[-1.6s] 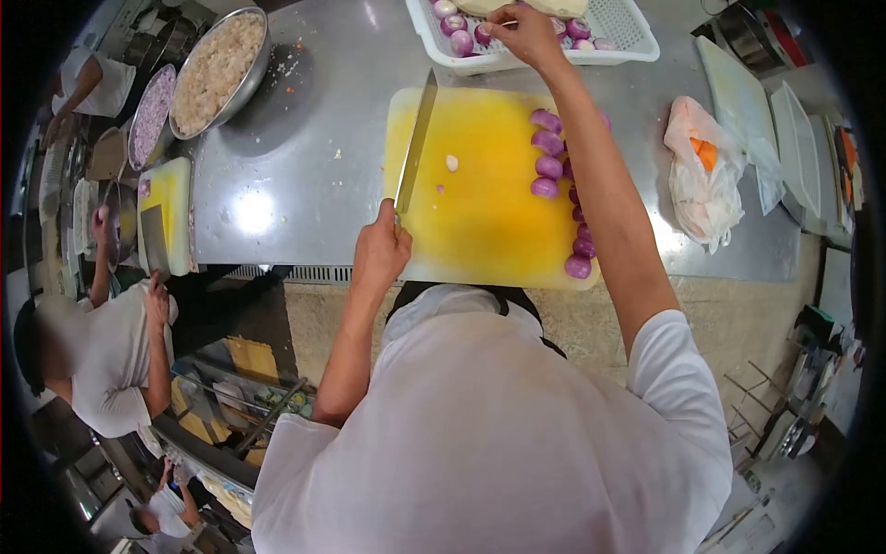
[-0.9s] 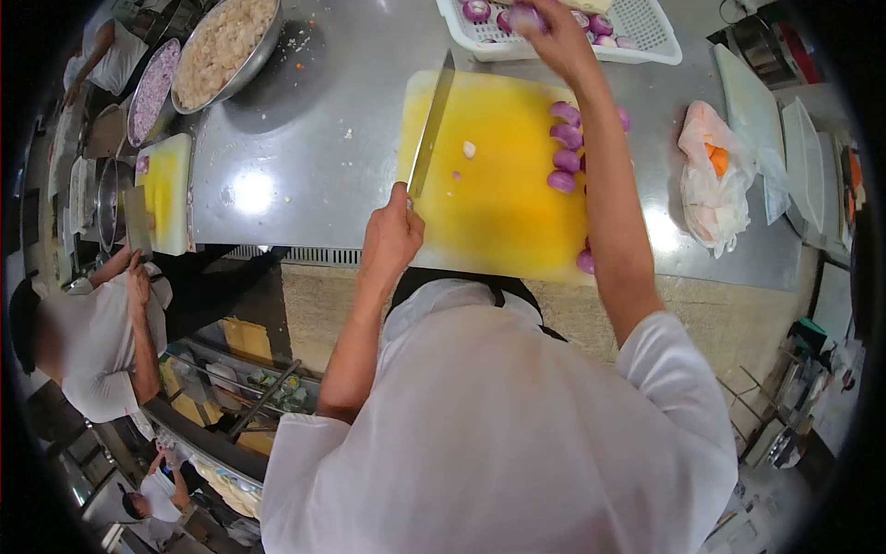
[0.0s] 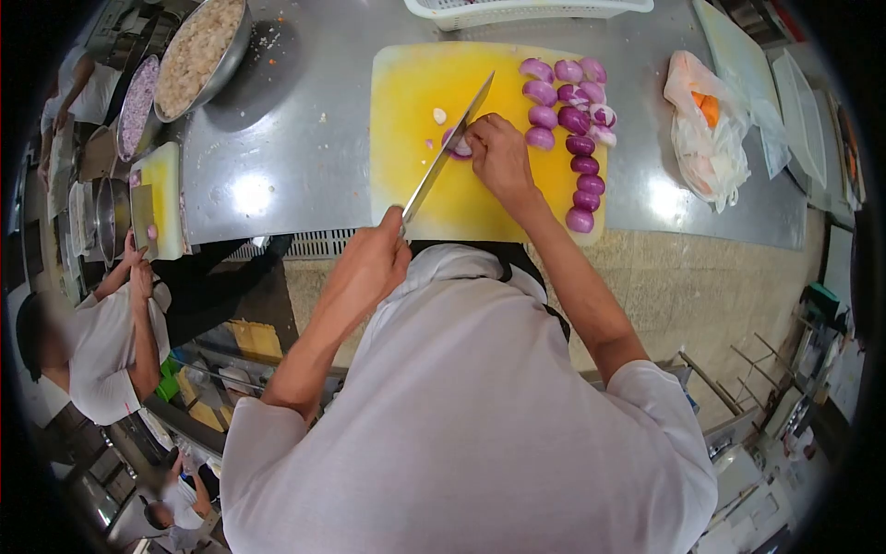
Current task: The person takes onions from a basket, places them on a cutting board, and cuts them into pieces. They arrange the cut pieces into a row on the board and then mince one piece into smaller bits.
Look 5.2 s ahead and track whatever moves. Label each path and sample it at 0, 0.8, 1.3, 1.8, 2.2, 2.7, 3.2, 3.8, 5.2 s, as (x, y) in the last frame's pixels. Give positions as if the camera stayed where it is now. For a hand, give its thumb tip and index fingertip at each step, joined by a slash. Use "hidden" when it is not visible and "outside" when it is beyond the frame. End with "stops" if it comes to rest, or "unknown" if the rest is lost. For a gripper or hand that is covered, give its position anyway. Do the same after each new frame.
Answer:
steel cleaver: (450, 145) (450, 125) (467, 116) (476, 122) (421, 115) (392, 120) (399, 118) (452, 110) (426, 115)
peeled red onion: (458, 143) (439, 181) (445, 183) (445, 175) (437, 186) (551, 139) stops
red onion half: hidden (430, 136) (430, 136) (430, 136) (430, 136) (430, 136) (452, 158) (443, 177) (434, 184)
left hand: (401, 247)/(398, 225) (416, 223)/(409, 206) (438, 200)/(433, 183) (444, 210)/(441, 194) (397, 215)/(390, 191) (378, 214)/(372, 203) (382, 215)/(378, 201) (432, 197)/(423, 183) (397, 215)/(390, 201)
right hand: (477, 136)/(473, 131) (454, 173)/(450, 167) (458, 178)/(456, 175) (463, 180)/(461, 181) (439, 185)/(441, 166) (549, 168)/(538, 150) (459, 166)/(461, 151) (455, 167)/(449, 162) (436, 184)/(434, 169)

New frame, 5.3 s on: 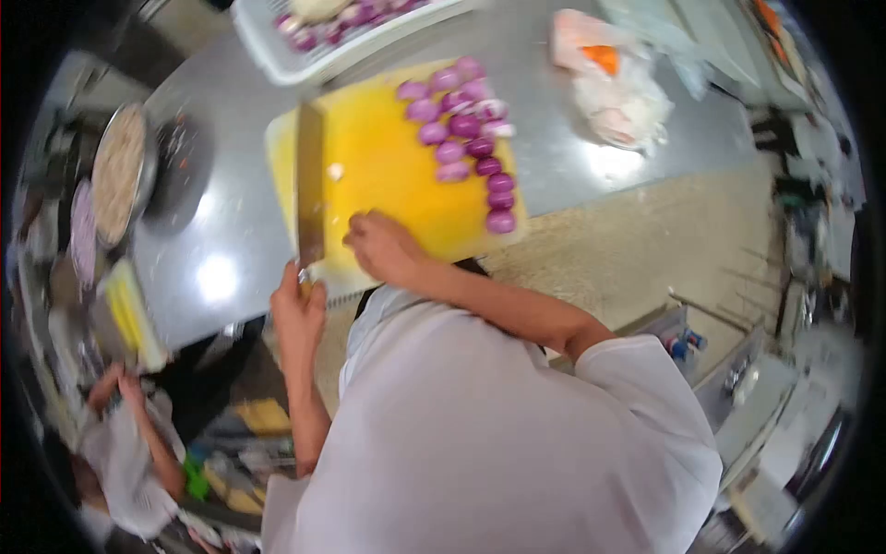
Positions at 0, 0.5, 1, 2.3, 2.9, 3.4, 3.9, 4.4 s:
steel cleaver: (310, 186) (333, 171) (327, 175) (309, 178) (344, 211) (334, 181) (350, 163) (362, 155)
red onion half: (366, 227) (454, 173) hidden (462, 192) stops
peeled red onion: hidden hidden hidden (372, 116) (360, 197) (357, 230) stops
left hand: (319, 280)/(308, 267) (327, 265)/(326, 248) (333, 261)/(327, 247) (321, 264)/(314, 252) (332, 316)/(322, 296) (332, 271)/(325, 258) (348, 260)/(340, 239) (358, 251)/(350, 235)
right hand: (363, 248)/(354, 242) (466, 207)/(457, 193) (456, 130)/(438, 114) (368, 132)/(364, 99) (370, 189)/(368, 186) (362, 232)/(348, 218) (365, 219)/(361, 218) (371, 223)/(368, 222)

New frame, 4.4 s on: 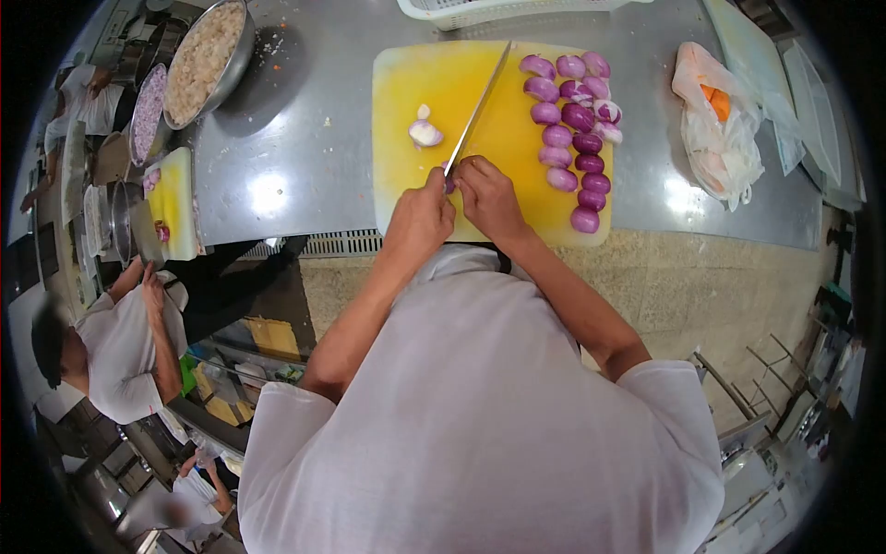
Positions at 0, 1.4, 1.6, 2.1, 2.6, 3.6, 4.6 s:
steel cleaver: (478, 108) (403, 97) (389, 111) (367, 115) (419, 125) (458, 121) (431, 115)
peeled red onion: (450, 183) hidden (537, 194) (553, 201) stops
red onion half: (425, 133) (425, 133) (425, 133) (422, 136) (462, 189) (452, 191) (445, 196)
left hand: (445, 201)/(441, 182) (387, 201)/(384, 182) (377, 208)/(376, 189) (369, 210)/(365, 192) (403, 225)/(397, 205) (438, 220)/(432, 200) (414, 206)/(407, 185)
right hand: (464, 177)/(461, 176) (441, 208)/(436, 202) (520, 214)/(511, 202) (426, 141)/(415, 125) (459, 196)/(463, 180) (463, 187)/(460, 184) (449, 198)/(449, 189)

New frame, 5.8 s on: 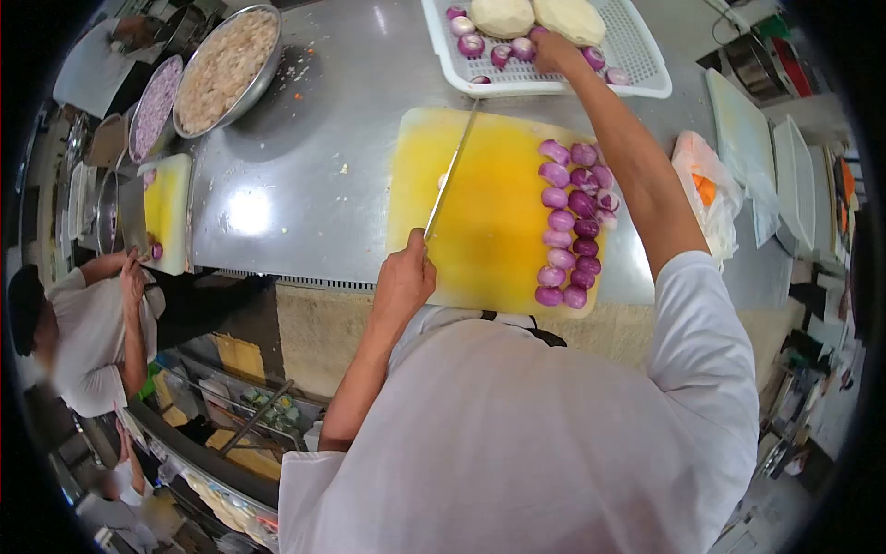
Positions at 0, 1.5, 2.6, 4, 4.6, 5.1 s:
steel cleaver: (451, 166) (487, 183) (482, 187) (461, 220) (473, 187) (419, 175)
peeled red onion: (540, 37) (469, 235) (454, 256) (452, 259) (454, 253) (479, 217)
left hand: (423, 258)/(420, 239) (447, 258)/(444, 237) (449, 269)/(445, 250) (423, 312)/(419, 292) (442, 271)/(437, 248) (401, 274)/(398, 257)
right hand: (541, 57)/(538, 42) (473, 241)/(478, 224) (467, 266)/(464, 261) (464, 249)/(462, 247) (467, 248)/(468, 244) (492, 208)/(482, 190)

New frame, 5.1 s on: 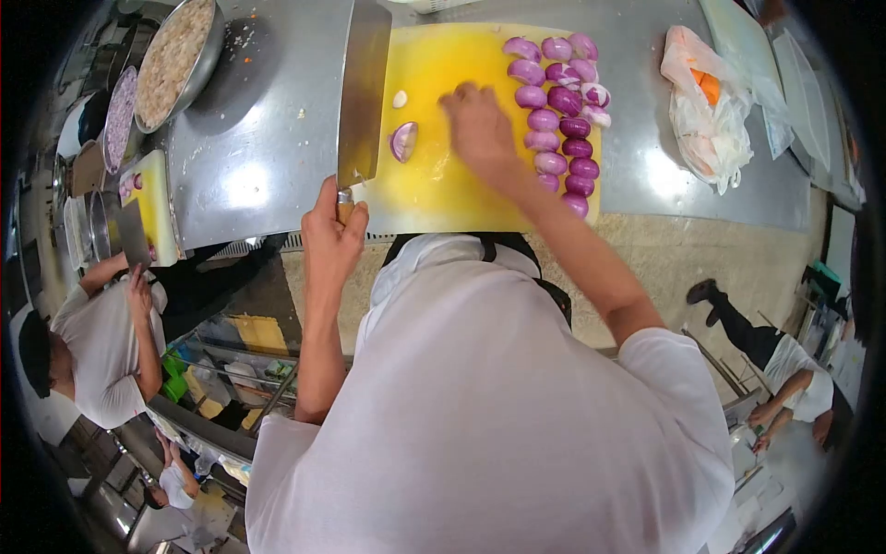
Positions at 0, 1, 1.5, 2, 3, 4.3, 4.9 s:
steel cleaver: (363, 94) (399, 126) (423, 106) (426, 110) (363, 118) (374, 113) (425, 109)
peeled red onion: (447, 129) (488, 52) stops
red onion half: (404, 141) (412, 185) (415, 187) (419, 186) (484, 73) (493, 77) (493, 77)
left hand: (361, 202)/(357, 185) (387, 228)/(378, 211) (410, 203)/(402, 186) (412, 221)/(401, 203) (367, 213)/(359, 202) (362, 221)/(356, 196) (400, 205)/(392, 183)
right hand: (461, 118)/(445, 101) (422, 181)/(414, 168) (424, 175)/(422, 171) (430, 176)/(426, 172) (487, 83)/(473, 72) (436, 139)/(430, 116) (435, 138)/(432, 128)

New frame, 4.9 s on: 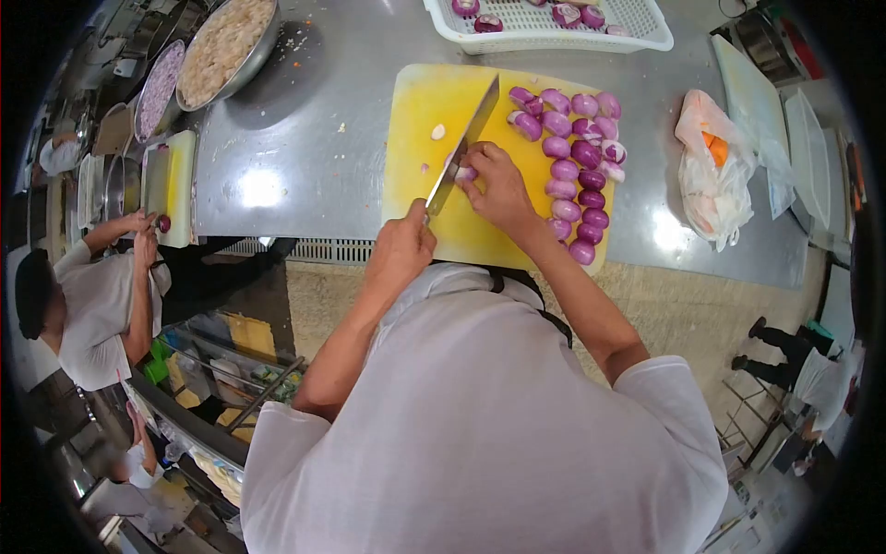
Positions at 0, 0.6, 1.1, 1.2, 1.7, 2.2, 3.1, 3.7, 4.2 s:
steel cleaver: (462, 145) (458, 136) (460, 145) (463, 140) (466, 153) (397, 148) (396, 149) (412, 157) (441, 140)
peeled red onion: (465, 173) (442, 209) (439, 218) (441, 217) (439, 210) (442, 209) (458, 197) (438, 205) (438, 209)
red onion half: hidden (443, 161) (443, 161) (443, 161) (443, 161) (443, 161) (475, 164) (530, 154) (530, 154)
left hand: (427, 230)/(423, 209) (428, 224)/(423, 209) (435, 234)/(429, 220) (434, 230)/(428, 216) (439, 243)/(432, 230) (384, 244)/(377, 226) (395, 227)/(388, 218) (404, 244)/(391, 237) (427, 230)/(417, 218)
right hand: (467, 173)/(466, 164) (452, 203)/(447, 198) (452, 209)/(448, 208) (451, 209)/(448, 210) (458, 210)/(456, 210) (440, 213)/(442, 196) (461, 207)/(453, 185) (441, 216)/(441, 192) (453, 198)/(446, 195)

